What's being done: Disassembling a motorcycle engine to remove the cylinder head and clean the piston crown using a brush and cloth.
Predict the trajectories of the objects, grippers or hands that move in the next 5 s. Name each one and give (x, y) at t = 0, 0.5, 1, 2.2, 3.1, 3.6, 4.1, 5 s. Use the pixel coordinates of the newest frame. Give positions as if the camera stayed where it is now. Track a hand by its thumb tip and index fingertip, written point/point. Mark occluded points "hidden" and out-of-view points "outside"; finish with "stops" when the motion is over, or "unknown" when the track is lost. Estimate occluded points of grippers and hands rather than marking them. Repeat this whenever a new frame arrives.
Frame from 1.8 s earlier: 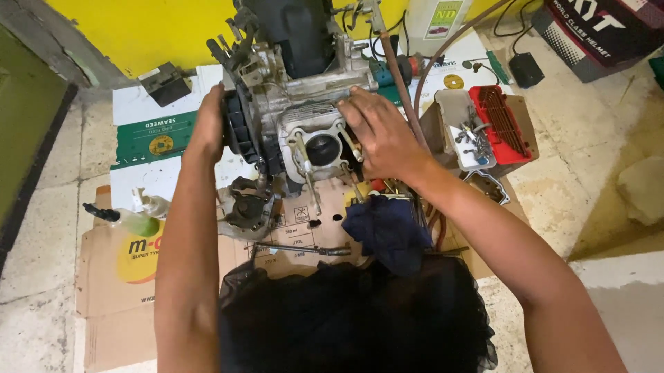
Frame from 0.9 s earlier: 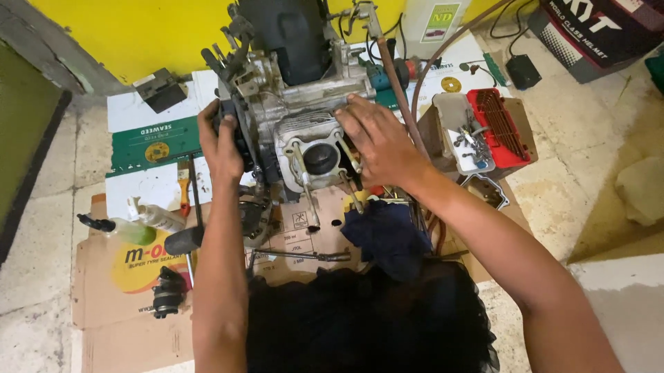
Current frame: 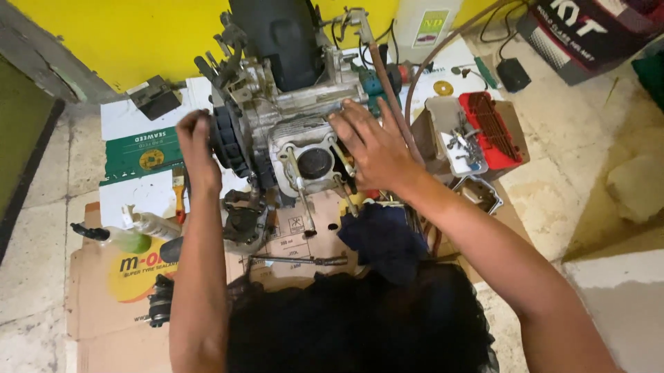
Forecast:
left hand: (203, 119)/(197, 113) (221, 115)/(211, 111) (226, 134)/(205, 108) (217, 140)/(193, 124) (305, 174)/(271, 127) (304, 166)/(274, 126) stops
right hand: (344, 164)/(328, 116) (350, 180)/(330, 115) (350, 157)/(329, 115) (338, 203)/(330, 112) (316, 164)/(348, 109) stops

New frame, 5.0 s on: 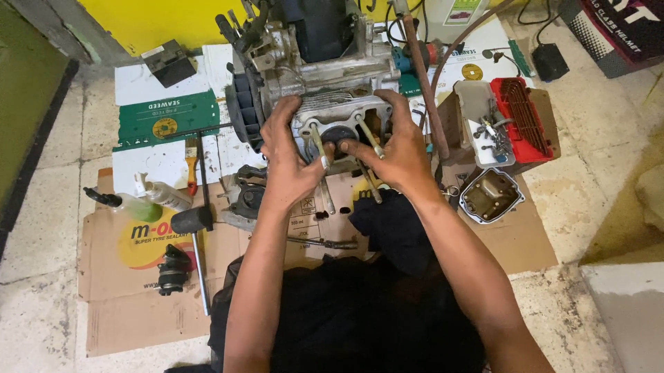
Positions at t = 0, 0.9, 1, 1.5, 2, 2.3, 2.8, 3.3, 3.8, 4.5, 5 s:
dark blue cloth: (385, 221) (385, 221) (385, 221) (385, 221) (409, 219) (406, 218) (403, 217) (399, 219) (394, 210) (439, 212) (495, 184)
left hand: (330, 146)/(298, 99) (300, 142)/(295, 100) (299, 141)/(295, 99) (335, 162)/(294, 100) (331, 163)/(295, 101) (311, 160)/(295, 105) (335, 160)/(294, 101) (311, 147)/(295, 95) (310, 143)/(296, 94) (298, 125)/(292, 99) (295, 123)/(293, 100)
right hand: (340, 141)/(378, 87) (374, 141)/(392, 85) (397, 139)/(411, 92) (405, 189)/(410, 171) (401, 199)/(413, 191) (403, 198)/(412, 191) (399, 202)/(408, 193) (400, 204)/(408, 194) (374, 239)/(399, 196) (433, 205)/(442, 185) (482, 190)/(501, 173)

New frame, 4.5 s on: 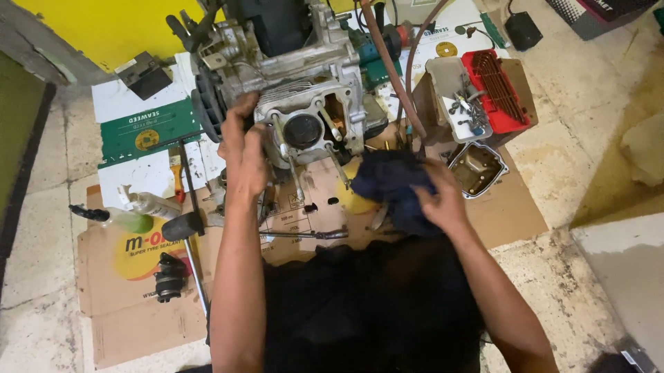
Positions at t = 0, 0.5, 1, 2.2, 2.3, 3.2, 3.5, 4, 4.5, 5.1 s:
dark blue cloth: (396, 186) (447, 153) (433, 198) stops
long black cam chain guide: (334, 142) (334, 142) (334, 142) (337, 143) (335, 144) (345, 150) (366, 165) (420, 167) (434, 126) (456, 83)
left hand: (259, 119)/(252, 95) (255, 118)/(253, 95) (254, 117)/(256, 97) (244, 111)/(251, 92) (243, 110)/(250, 91) (249, 109)/(254, 94) stops
right hand: (411, 185)/(417, 164) (455, 164)/(471, 145) (377, 181)/(387, 172) (352, 151)/(353, 162) (357, 157)/(351, 160) (368, 168)/(372, 192) (393, 189)/(391, 212) (469, 195)/(457, 217) (435, 165)/(436, 166) (457, 118)/(469, 120)

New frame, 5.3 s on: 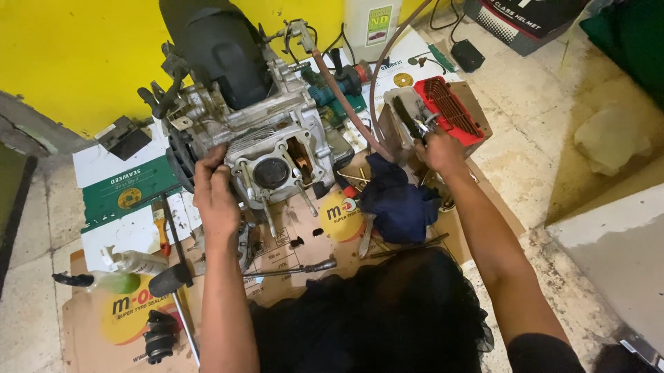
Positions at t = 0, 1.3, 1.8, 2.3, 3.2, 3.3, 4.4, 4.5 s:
right hand: (416, 146)/(426, 145) (303, 161)/(297, 153) (303, 164)/(302, 157) (302, 164)/(294, 151) (303, 153)/(295, 142) (301, 155)/(290, 146) (291, 172)/(302, 167) (293, 171)/(302, 170)

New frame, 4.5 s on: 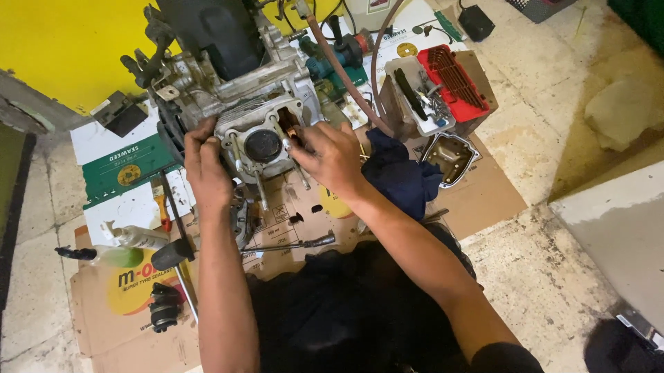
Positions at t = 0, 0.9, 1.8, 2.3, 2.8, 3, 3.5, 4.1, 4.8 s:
dark blue cloth: (404, 176) (404, 176) (404, 176) (404, 176) (404, 176) (404, 176) (398, 169) (361, 193) (345, 190)
right hand: (288, 142)/(298, 141) (291, 140)/(306, 148) (290, 134)/(301, 142) (312, 162)/(322, 150) (359, 204)/(355, 187) (361, 194)/(366, 184) (378, 177)/(388, 182) (315, 189)/(312, 182) (299, 187)/(294, 181)

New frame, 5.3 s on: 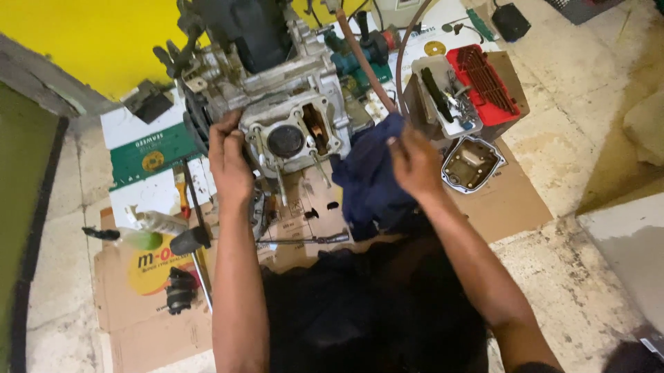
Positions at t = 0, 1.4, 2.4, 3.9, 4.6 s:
dark blue cloth: (373, 178) (323, 195) (411, 188) (506, 202) (506, 202)
right hand: (389, 138)/(387, 134) (296, 190)/(287, 176) (429, 190)/(431, 162) (449, 201)/(465, 176) (398, 224)/(400, 223)

